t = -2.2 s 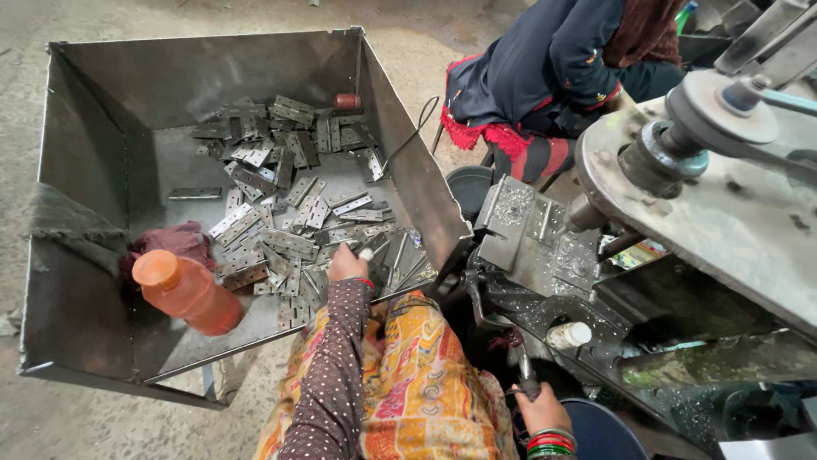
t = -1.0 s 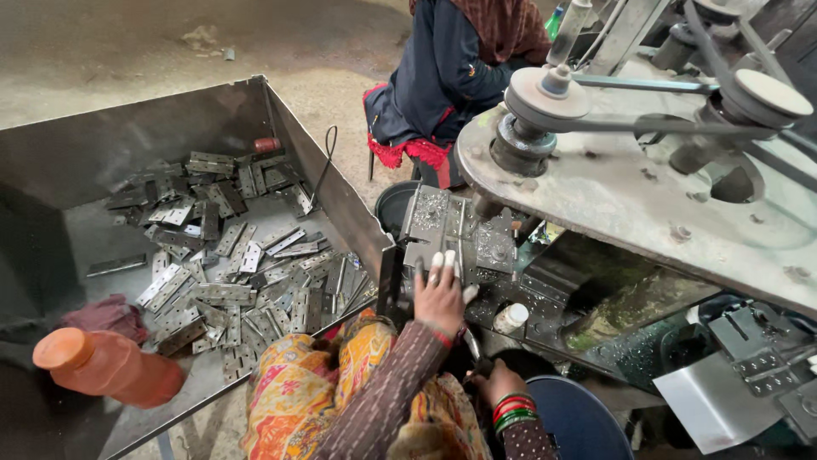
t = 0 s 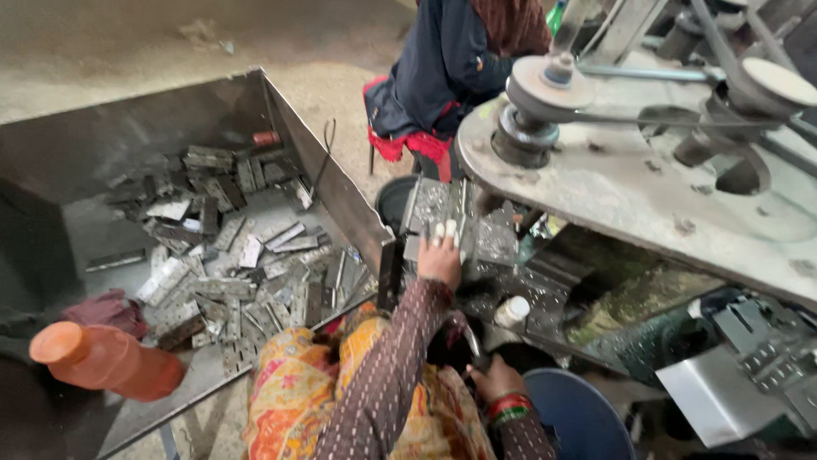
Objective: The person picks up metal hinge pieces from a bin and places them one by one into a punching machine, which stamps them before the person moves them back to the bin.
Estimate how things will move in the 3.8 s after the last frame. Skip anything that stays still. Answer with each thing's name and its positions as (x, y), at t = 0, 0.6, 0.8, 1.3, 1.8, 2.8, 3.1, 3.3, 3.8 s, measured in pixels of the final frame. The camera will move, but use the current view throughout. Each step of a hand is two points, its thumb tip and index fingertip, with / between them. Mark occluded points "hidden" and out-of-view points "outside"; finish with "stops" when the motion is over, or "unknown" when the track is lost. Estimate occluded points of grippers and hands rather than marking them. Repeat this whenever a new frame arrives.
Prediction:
steel hinge: (449, 225) (448, 216) (446, 214) (448, 212) (447, 237) (439, 245) (452, 242) (449, 231) (447, 233)
left hand: (454, 257)/(452, 251) (452, 248)/(452, 241) (450, 246)/(451, 239) (452, 244)/(452, 241) (451, 276)/(455, 264) (456, 266)/(429, 244) (459, 272)/(456, 254) (456, 263)/(452, 253) (453, 265)/(450, 255)

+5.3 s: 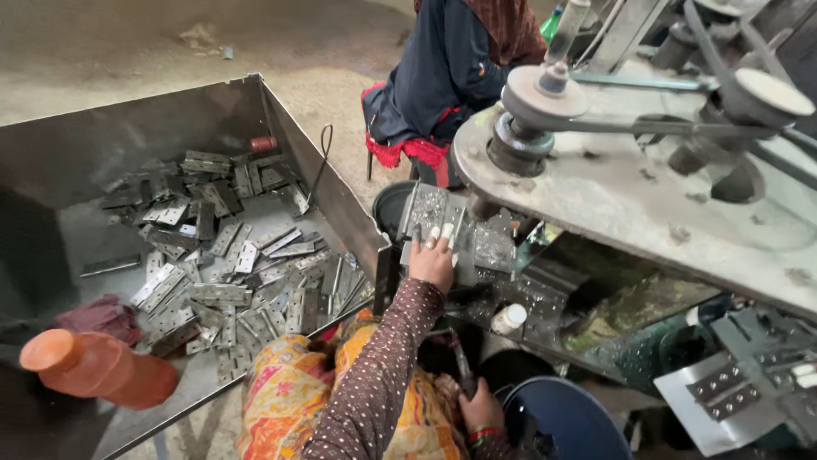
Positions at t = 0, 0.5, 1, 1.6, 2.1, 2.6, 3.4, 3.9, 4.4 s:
steel hinge: hidden hidden hidden (298, 291) (380, 237) (446, 259) (443, 233) (445, 235) (443, 225)
left hand: (446, 260)/(445, 256) (446, 248)/(447, 244) (316, 295)/(311, 288) (304, 303)/(303, 297) (387, 261)/(390, 243) (459, 300)/(452, 282) (453, 266)/(447, 259) (456, 266)/(450, 260) (450, 260)/(449, 251)
right hand: (456, 386)/(475, 373) (457, 383)/(474, 376) (466, 381)/(490, 384) (468, 379)/(491, 380) (461, 378)/(485, 375) (463, 379)/(488, 375) (459, 381)/(481, 378) (456, 384)/(475, 377) (452, 384)/(474, 375)

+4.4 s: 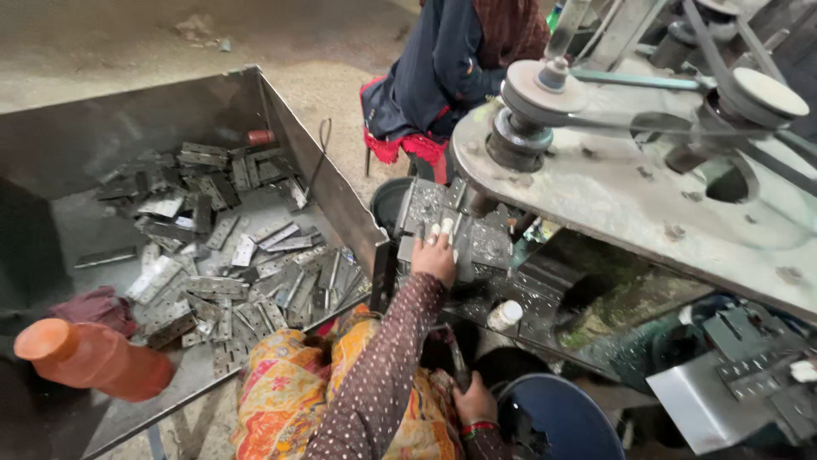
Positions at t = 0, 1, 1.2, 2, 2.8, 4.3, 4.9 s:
metal machine lever with dark grip: (460, 365) (464, 358) (462, 360) (471, 349) (470, 352) (466, 361) (468, 354)
steel hinge: (443, 221) (446, 214) (448, 213) (454, 259) (440, 248) (445, 235) (446, 226)
left hand: (450, 255)/(448, 247) (451, 243)/(451, 241) (454, 243)/(452, 244) (461, 283)/(465, 272) (439, 266)/(432, 250) (451, 263)/(449, 257) (449, 256)/(451, 246)

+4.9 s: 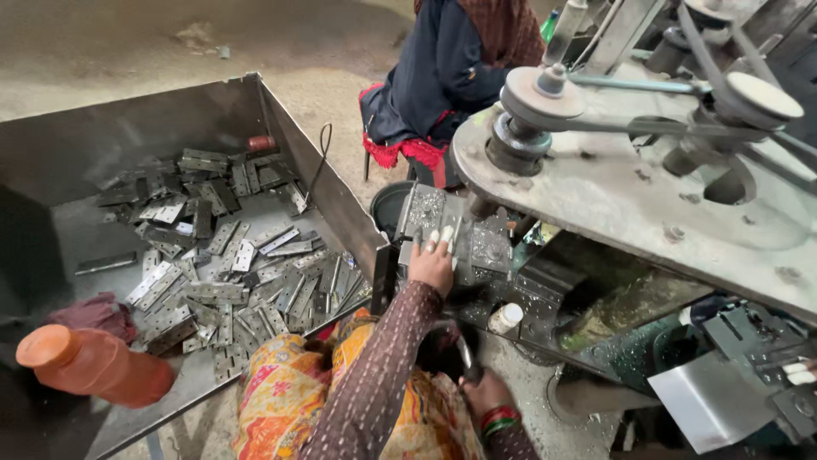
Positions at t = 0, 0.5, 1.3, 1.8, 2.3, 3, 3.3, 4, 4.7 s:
metal machine lever with dark grip: (467, 358) (464, 362) (476, 363) (483, 363) (478, 362) (472, 356) (475, 356) (468, 364) (471, 358)
steel hinge: hidden hidden hidden (296, 284) (310, 273) (426, 262) (446, 254) (445, 236) (444, 222)
left hand: (447, 260)/(448, 250) (444, 259)/(444, 252) (378, 284)/(381, 269) (296, 288)/(293, 272) (319, 281)/(294, 266) (432, 285)/(425, 265) (454, 282)/(453, 263) (454, 267)/(452, 259) (450, 259)/(448, 253)
right hand: (461, 379)/(474, 377) (459, 385)/(476, 381) (471, 382)/(490, 380) (473, 380)/(493, 383) (469, 382)/(489, 382) (468, 379)/(488, 377) (471, 377)/(492, 376) (464, 382)/(480, 379) (466, 380)/(485, 378)

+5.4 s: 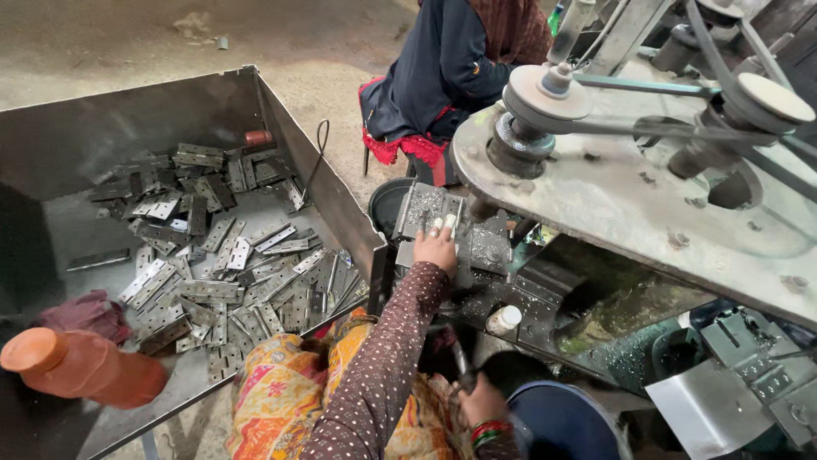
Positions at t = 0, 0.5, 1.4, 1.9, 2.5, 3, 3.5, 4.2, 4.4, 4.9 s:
metal machine lever with dark grip: (462, 365) (468, 357) (471, 356) (468, 359) (467, 357) (468, 364) (462, 366) (465, 356) (459, 365) (479, 364)
steel hinge: (444, 218) (446, 245) (426, 249) (443, 235) (443, 236) (443, 235) (444, 229) (440, 222) (443, 218) hidden
left hand: (450, 250)/(449, 244) (451, 291)/(460, 277) (431, 263)/(420, 235) (452, 261)/(447, 244) (448, 264)/(446, 256) (449, 267)/(446, 261) (449, 261)/(446, 255) (444, 255)/(445, 249) (448, 248)/(447, 247) (328, 278)/(322, 264)
right hand: (455, 387)/(474, 379) (462, 379)/(480, 377) (463, 380)/(483, 375) (461, 378)/(482, 377) (461, 379)/(480, 378) (460, 384)/(479, 377) (458, 382)/(473, 377) (459, 377)/(478, 374) (454, 385)/(472, 373) (471, 382)/(490, 384)

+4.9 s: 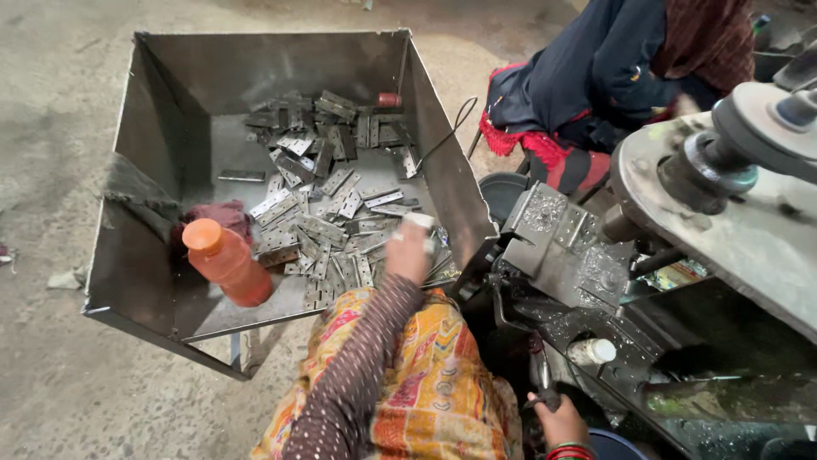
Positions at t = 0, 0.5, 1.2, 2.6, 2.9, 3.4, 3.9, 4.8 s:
metal machine lever with dark grip: (544, 379) (544, 380) (539, 373) (526, 374) (533, 375) (532, 377) (528, 375) (537, 372)
steel hinge: hidden (366, 229) (540, 261) (560, 229) (558, 233) (555, 234) (561, 223) (570, 259)
left hand: (424, 246)/(422, 230) (370, 237)/(374, 228) (549, 281)/(535, 266) (557, 266)/(554, 257) (550, 276)/(548, 268) (552, 268)/(550, 264) (558, 255)/(556, 253) (571, 271)/(577, 260)
right hand: (531, 394)/(549, 404) (531, 393)/(548, 404) (526, 390)/(546, 396) (512, 393)/(533, 392) (522, 391)/(542, 396) (521, 391)/(540, 394) (520, 394)/(536, 390) (526, 391)/(547, 398)

